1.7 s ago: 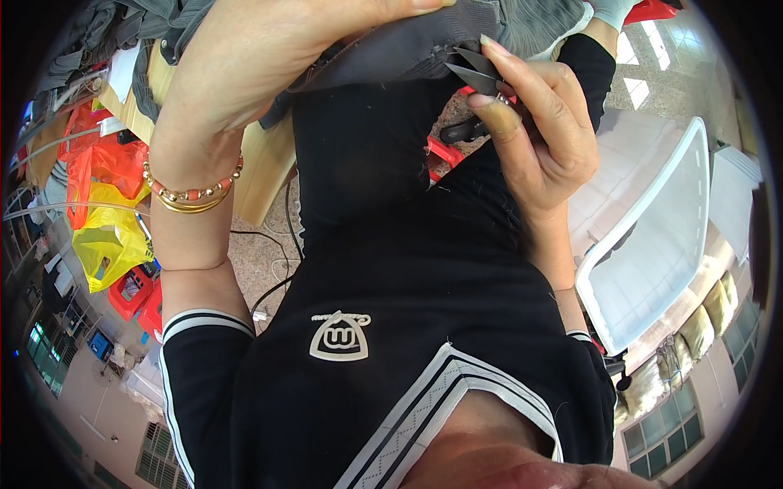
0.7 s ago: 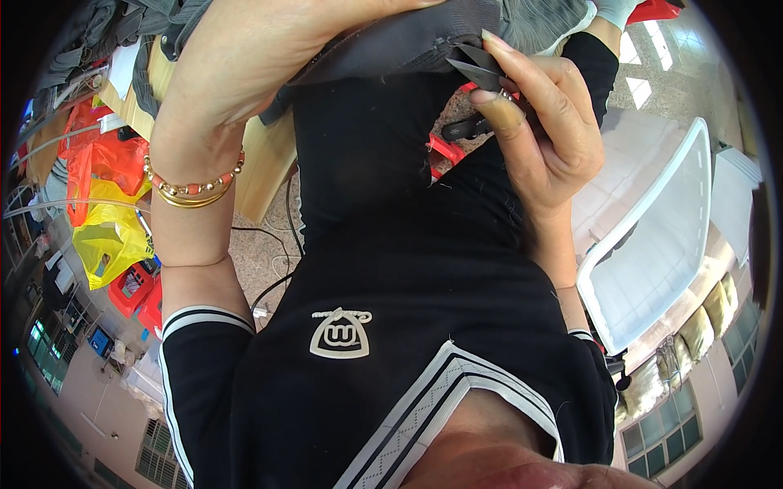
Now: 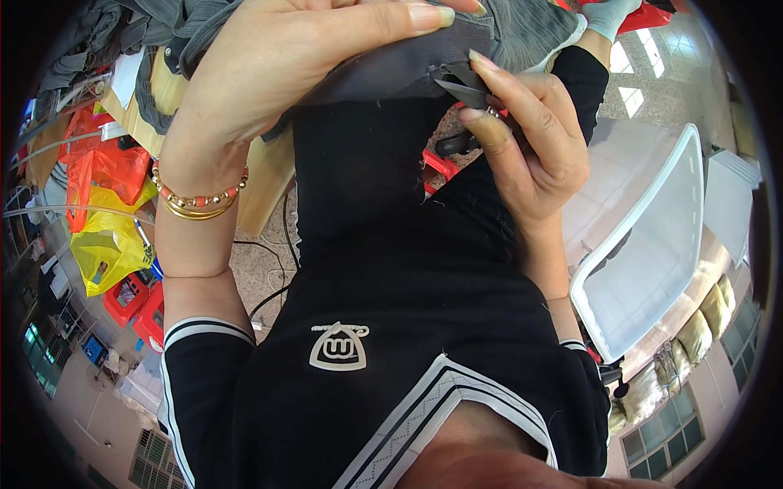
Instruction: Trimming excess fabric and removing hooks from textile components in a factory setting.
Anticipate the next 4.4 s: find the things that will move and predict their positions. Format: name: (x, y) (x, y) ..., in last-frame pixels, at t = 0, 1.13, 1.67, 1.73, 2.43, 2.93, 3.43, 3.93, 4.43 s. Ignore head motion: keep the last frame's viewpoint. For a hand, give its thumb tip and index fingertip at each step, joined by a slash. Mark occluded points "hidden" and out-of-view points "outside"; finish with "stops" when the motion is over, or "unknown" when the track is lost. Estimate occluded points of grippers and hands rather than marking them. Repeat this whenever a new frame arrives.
metal thread snips: (482, 99) (493, 71) (526, 87) (549, 90) (526, 88) (510, 82) (498, 66) (483, 64) (495, 73)
gray pleated garment with band: (418, 59) (394, 70) (435, 54) (448, 50) (481, 38) (463, 35) (418, 65) (409, 79) (414, 82)
left hand: (420, 14)/outside (271, 12)/outside (355, 37)/(386, 13) (364, 35)/outside (447, 17)/(466, 15) (438, 30)/(456, 24) (365, 45)/(374, 37) (372, 120)/(368, 89) (370, 109)/(379, 89)
right hand: (449, 120)/(471, 60) (519, 127)/(556, 95) (492, 91)/(490, 81) (519, 88)/(515, 76) (504, 96)/(522, 44) (483, 93)/(502, 44) (448, 87)/(458, 24) (470, 84)/(488, 9) (435, 56)/(447, 9)

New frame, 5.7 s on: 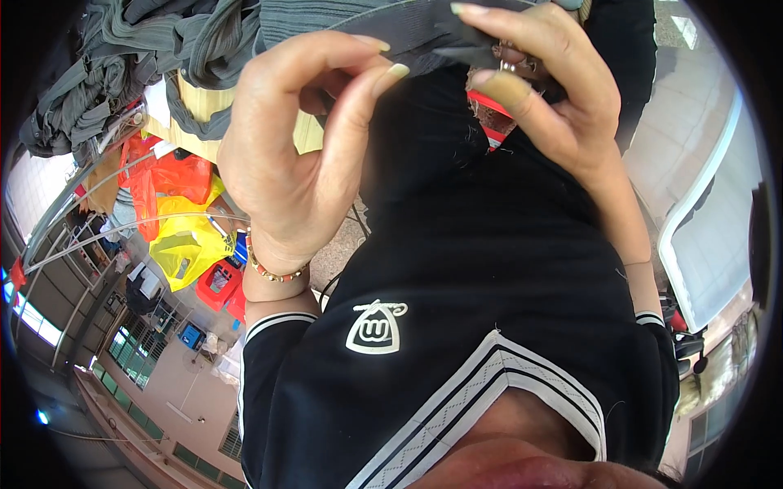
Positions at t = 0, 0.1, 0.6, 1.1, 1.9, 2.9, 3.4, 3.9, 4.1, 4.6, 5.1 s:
metal thread snips: (499, 57) (498, 63) (476, 56) (471, 51) (464, 43) (520, 0) outside outside outside (499, 2) (469, 5)
gray pleated garment with band: (414, 24) (410, 22) (381, 2) outside (359, 23) (371, 18) (355, 20) outside outside outside outside
left hand: (370, 76)/(350, 45) (368, 70)/(343, 39) (362, 51)/(314, 33) (358, 51)/(311, 40) (321, 59)/(269, 40) (275, 62)/(281, 46) (270, 75)/(272, 57) (331, 24)/outside (358, 10)/outside outside outside
right hand: (469, 94)/(455, 4) (476, 85)/(456, 23) (450, 88)/outside unknown

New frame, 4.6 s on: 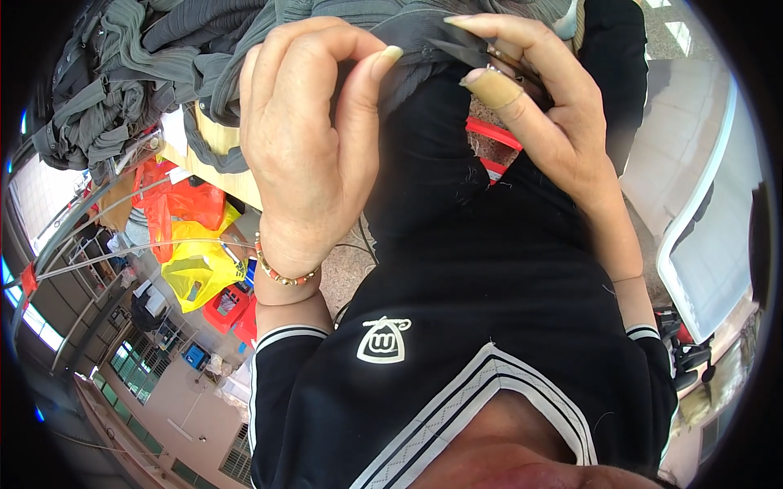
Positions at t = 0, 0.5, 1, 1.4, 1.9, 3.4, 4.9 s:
metal thread snips: (489, 59) (463, 63) (459, 64) (465, 60) (459, 63) (461, 47) (473, 61)
gray pleated garment with band: (410, 29) (401, 20) (390, 17) (391, 14) (397, 24) (350, 79) (371, 63)
left hand: (378, 57)/(367, 51) (381, 51)/(363, 44) (380, 54)/(375, 41) (382, 60)/(380, 44) (384, 58)/(376, 51) (244, 89)/(260, 75) (289, 97)/(309, 84)
right hand: (473, 83)/(456, 29) (443, 90)/(434, 33) (438, 83)/(439, 24) (448, 81)/(446, 22) (447, 82)/(436, 24) (440, 81)/(411, 16) (463, 90)/(435, 38)

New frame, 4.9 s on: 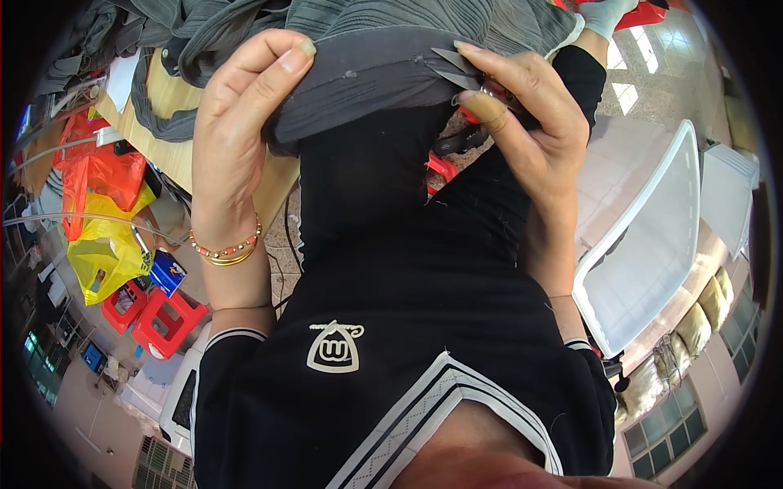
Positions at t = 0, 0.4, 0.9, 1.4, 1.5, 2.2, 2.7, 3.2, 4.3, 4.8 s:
metal thread snips: (483, 82) (476, 89) (477, 86) (475, 86) (473, 85) (471, 83) (481, 83) (483, 73) (367, 124) (357, 123)
gray pleated garment with band: (391, 51) (391, 52) (391, 54) (390, 57) (387, 56) (387, 57) (365, 59) (340, 64) (276, 97) (272, 99)
left hand: (292, 56)/(315, 51) (290, 58)/(313, 52) (288, 60)/(313, 48) (289, 56)/(312, 42) (291, 56)/(314, 42) (294, 58)/(316, 43) (257, 47)/(306, 46) (237, 116)/(277, 90) (219, 164)/(227, 152) (217, 167)/(230, 156)
right hand: (458, 105)/(462, 52) (453, 110)/(454, 57) (451, 107)/(453, 56) (457, 105)/(453, 58) (454, 106)/(449, 58) (462, 103)/(446, 66) (462, 111)/(458, 55) (462, 102)/(468, 39) (374, 147)/(328, 106) (363, 151)/(321, 104)

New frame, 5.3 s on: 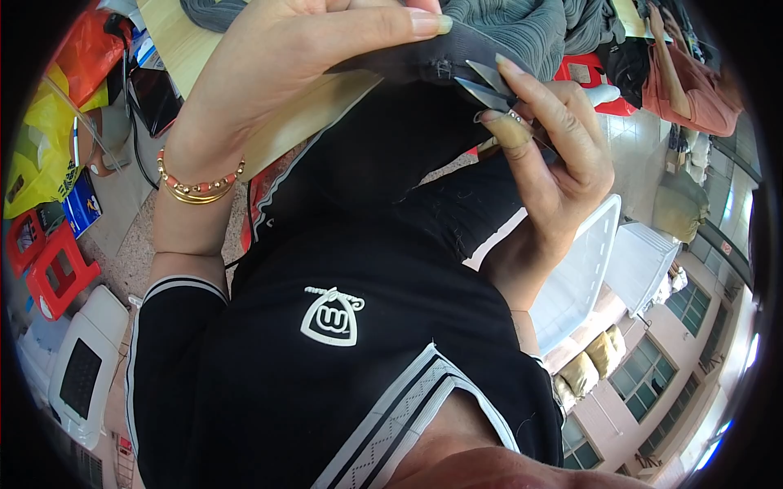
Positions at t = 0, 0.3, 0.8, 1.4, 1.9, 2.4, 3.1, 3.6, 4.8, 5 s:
metal thread snips: (510, 105) (505, 109) (503, 104) (587, 107) (565, 100) (511, 121) (516, 115) (520, 132) (497, 135) (500, 137)
gray pleated garment with band: (477, 39) (487, 44) (494, 45) (511, 72) (497, 79) (518, 70) (519, 70) (511, 77) (525, 91) (532, 95)
left hand: (409, 38)/(434, 35) (419, 35)/(444, 32) (439, 47)/(454, 40) (525, 47)/(543, 42) (422, 60)/(435, 39) (456, 45)/(472, 33) (463, 55)/(477, 36) (462, 36)/(484, 25) (466, 52)/(482, 39) (470, 51)/(487, 38)
right hand: (479, 125)/(503, 71) (477, 128)/(496, 77) (481, 121)/(497, 69) (543, 84)/(543, 78) (530, 77)/(537, 79) (478, 124)/(518, 90) (483, 120)/(522, 86) (486, 135)/(524, 101) (473, 139)/(501, 107) (478, 141)/(504, 109)

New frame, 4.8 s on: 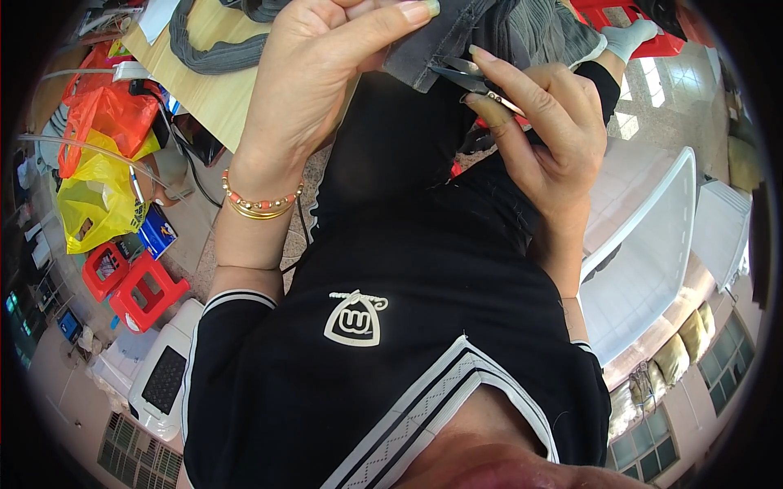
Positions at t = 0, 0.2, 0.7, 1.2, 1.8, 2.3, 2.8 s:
metal thread snips: (492, 89) (496, 90) (500, 91) (498, 88) (489, 78) (573, 124) (722, 275)
gray pleated garment with band: (477, 27) (485, 28) (495, 30) (491, 34) (506, 21) (558, 13) (681, 149)
left hand: (389, 17)/outside (389, 14)/outside outside outside (417, 10)/outside (491, 134)/(535, 73) (591, 3)/(615, 10)
right hand: (473, 102)/(478, 57) (479, 103)/(483, 58) (484, 101)/(487, 63) (484, 98)/(485, 61) (485, 89)/(483, 58) (524, 117)/(537, 94) (727, 259)/(727, 220)

